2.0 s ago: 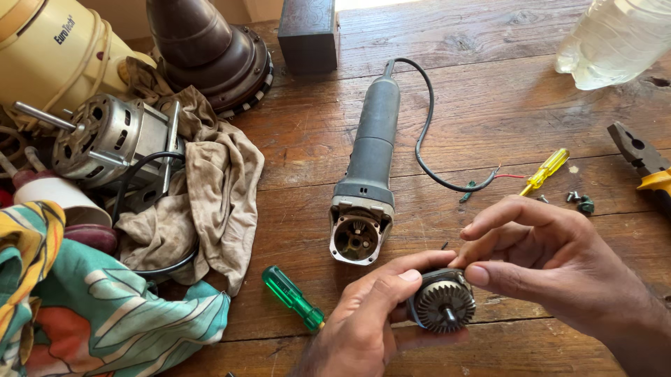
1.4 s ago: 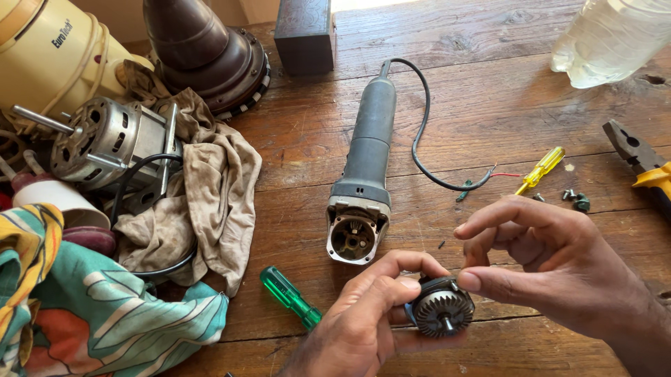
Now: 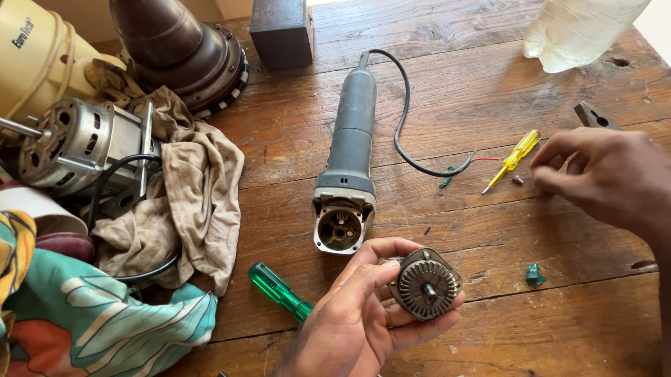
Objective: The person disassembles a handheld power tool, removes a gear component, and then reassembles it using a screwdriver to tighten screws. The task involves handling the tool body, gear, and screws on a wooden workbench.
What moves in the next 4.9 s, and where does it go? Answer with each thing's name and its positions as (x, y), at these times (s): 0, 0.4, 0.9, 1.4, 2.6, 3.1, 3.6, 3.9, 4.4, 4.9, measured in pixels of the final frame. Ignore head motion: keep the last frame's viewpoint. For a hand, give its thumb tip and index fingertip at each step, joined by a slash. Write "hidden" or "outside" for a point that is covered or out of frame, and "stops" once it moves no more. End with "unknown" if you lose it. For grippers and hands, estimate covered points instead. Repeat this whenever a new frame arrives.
bevel gear and spindle plate assembly: (426, 286) (412, 268) (407, 266) (407, 255) (385, 239) (383, 239) (376, 235) (379, 236) (382, 235) (386, 236)
small metal screw: (427, 253) (407, 237) (399, 236) (396, 224) (368, 218) (364, 217) (357, 211) (361, 212) (362, 212) (366, 211)
small metal screw: hidden (446, 237) (435, 246) (451, 221) (411, 250) (406, 255) (395, 259) (396, 261) (398, 262) hidden
left hand: (389, 266)/(410, 251) (370, 253)/(391, 234) (365, 253)/(385, 233) (362, 247)/(381, 223) (346, 248)/(355, 217) (342, 246)/(352, 214) (333, 243)/(346, 213) (337, 242)/(352, 213) (340, 241)/(354, 213) (345, 240)/(360, 214)
right hand: (537, 177)/(538, 170) (463, 239)/(458, 234) (453, 246)/(441, 246) (463, 223)/(457, 221) (416, 250)/(404, 252) (414, 251)/(397, 257) (417, 257)/(397, 249) (413, 258)/(393, 252) (414, 259)/(394, 255) (414, 250)/(402, 256)

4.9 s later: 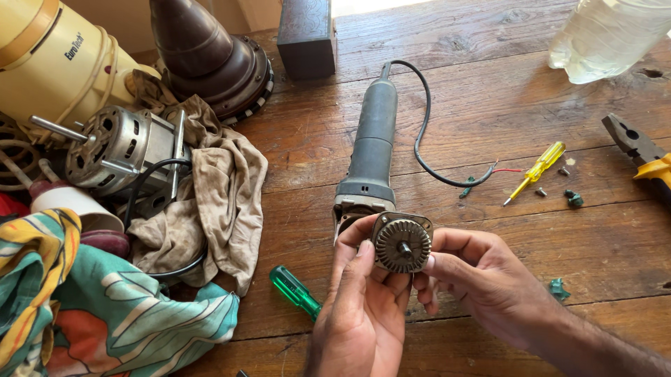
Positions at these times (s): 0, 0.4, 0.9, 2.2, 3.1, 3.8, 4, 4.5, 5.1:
bevel gear and spindle plate assembly: (403, 244) (403, 245) (402, 243) (445, 263) (437, 269) (353, 223) (357, 228) stops
small metal screw: (384, 219) (386, 219) (383, 218) (452, 222) hidden hidden hidden hidden hidden
left hand: (362, 247)/(378, 221) (363, 246)/(379, 221) (362, 248)/(375, 222) (468, 325)/(430, 225) (448, 321)/(429, 232) (365, 255)/(352, 192) (364, 261)/(357, 196) (372, 262)/(361, 204) (381, 262)/(355, 204)
right hand: (431, 259)/(419, 265) (434, 258)/(422, 267) (438, 263)/(425, 266) (476, 288)/(448, 294) (453, 302)/(429, 293) (473, 239)/(461, 258) stops

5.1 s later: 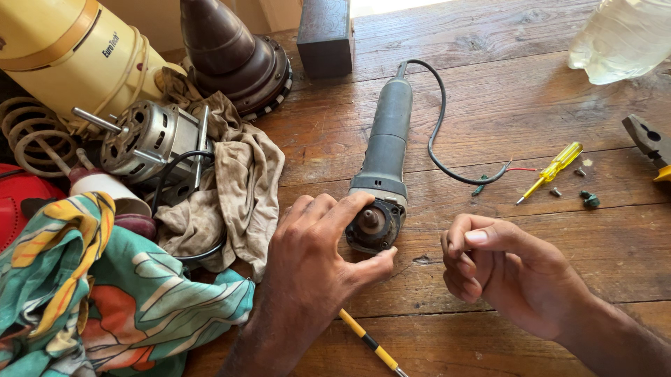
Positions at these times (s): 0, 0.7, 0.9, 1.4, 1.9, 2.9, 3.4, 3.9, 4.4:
grey angle grinder body with cord: (385, 157) (385, 157) (385, 157) (385, 157) (385, 157) (385, 157) (387, 156) (404, 152) (404, 152)
bevel gear and spindle plate assembly: (371, 224) (370, 223) (369, 224) (369, 226) (367, 225) (370, 220) (379, 217) (427, 222) (430, 223)
small yellow screwdriver: (553, 170) (553, 170) (553, 170) (553, 170) (553, 170) (553, 170) (571, 164) (482, 181) (462, 211)
left hand: (391, 256)/(367, 199) (392, 260)/(362, 198) (393, 261)/(360, 199) (393, 262)/(359, 202) (380, 266)/(360, 200) (377, 254)/(358, 198) (385, 260)/(378, 200) (442, 261)/(425, 198) (441, 262)/(423, 202)
right hand: (481, 233)/(466, 253) (482, 233)/(468, 253) (483, 233)/(465, 252) (483, 233)/(467, 251) (483, 231)/(468, 251) (556, 149)/(580, 132) (577, 138)/(600, 112) (531, 163)/(578, 106) (512, 212)/(569, 173)

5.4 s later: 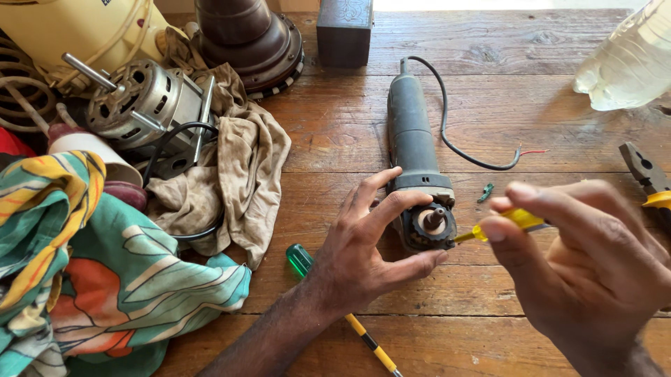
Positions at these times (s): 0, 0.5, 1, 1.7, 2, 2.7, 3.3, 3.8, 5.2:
small yellow screwdriver: (497, 226) (505, 215) (508, 213) (504, 208) (502, 209) (513, 224) (502, 227) (493, 230) (483, 143)
left hand: (442, 265)/(429, 198) (444, 263)/(431, 200) (441, 260)/(425, 204) (444, 262)/(428, 203) (444, 261)/(419, 203) (440, 260)/(412, 205) (440, 260)/(413, 206) (439, 261)/(409, 206) (440, 261)/(410, 196)
right hand: (491, 225)/(517, 187) (525, 217)/(530, 172) (521, 215)/(521, 170) (532, 212)/(526, 171) (523, 213)/(522, 169) (523, 203)/(521, 165) (510, 209)/(513, 173) (485, 222)/(491, 184) (477, 166)/(516, 106)

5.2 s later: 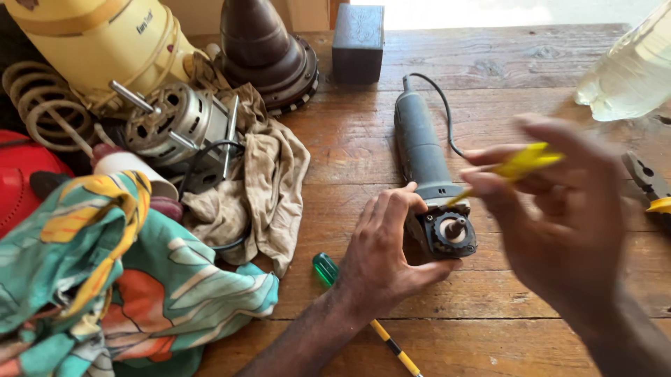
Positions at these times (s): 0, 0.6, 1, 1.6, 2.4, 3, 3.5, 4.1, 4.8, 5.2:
grey angle grinder body with cord: (426, 163) (426, 162) (426, 162) (426, 164) (426, 163) (425, 163) (421, 161) (422, 161) (412, 143) (424, 161)
small yellow screwdriver: (510, 169) (470, 176) (464, 176) (453, 188) (449, 182) (449, 180) (450, 181) (458, 172) hidden hidden
right hand: (489, 177)/(525, 122) (453, 184)/(483, 135) (453, 188)/(482, 141) (470, 177)/(474, 143) (471, 175)/(473, 138) (460, 175)/(461, 140) (431, 192)/(430, 153) (507, 192)/(450, 179) (479, 179)/(447, 166) (498, 220)/(502, 215)

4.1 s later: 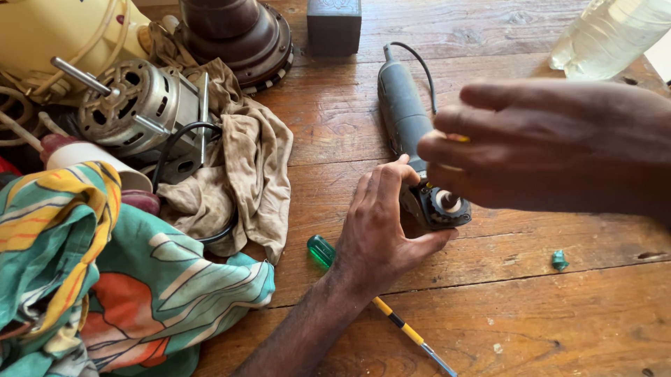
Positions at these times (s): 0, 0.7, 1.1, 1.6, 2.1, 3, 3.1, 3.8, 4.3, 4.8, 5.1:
grey angle grinder body with cord: (409, 134) (398, 116) (411, 134) (405, 132) (404, 129) (399, 141) (399, 139) (402, 125) (392, 127) (407, 133) (427, 140)
bevel gear and spindle plate assembly: (446, 205) (443, 215) (444, 206) (441, 206) (440, 205) (417, 213) (413, 214) (397, 192) (422, 192) (408, 201) (400, 207)
small yellow screwdriver: (451, 141) hidden hidden (427, 183) (443, 158) (501, 146) (545, 126) (583, 127) stops
small metal screw: hidden hidden hidden hidden hidden hidden hidden hidden (464, 171) (445, 171) (433, 190)
left hand: (451, 235)/(414, 175) (451, 233)/(406, 170) (451, 237)/(412, 172) (449, 234)/(410, 172) (446, 233)/(409, 169) (411, 244)/(410, 194) (402, 245)/(405, 196) (414, 222)/(391, 169) (447, 215)/(401, 179) (431, 218)/(394, 173) (411, 234)/(390, 185)
right hand: (493, 159)/(438, 150) (466, 148)/(435, 137) (485, 188)/(488, 182) (476, 178)/(483, 182) (447, 169)/(465, 177) (478, 161)/(481, 151) (517, 143)/(524, 129) (535, 174)/(536, 160) (484, 188)/(469, 173) (456, 189)/(457, 171) (445, 208)/(445, 187)

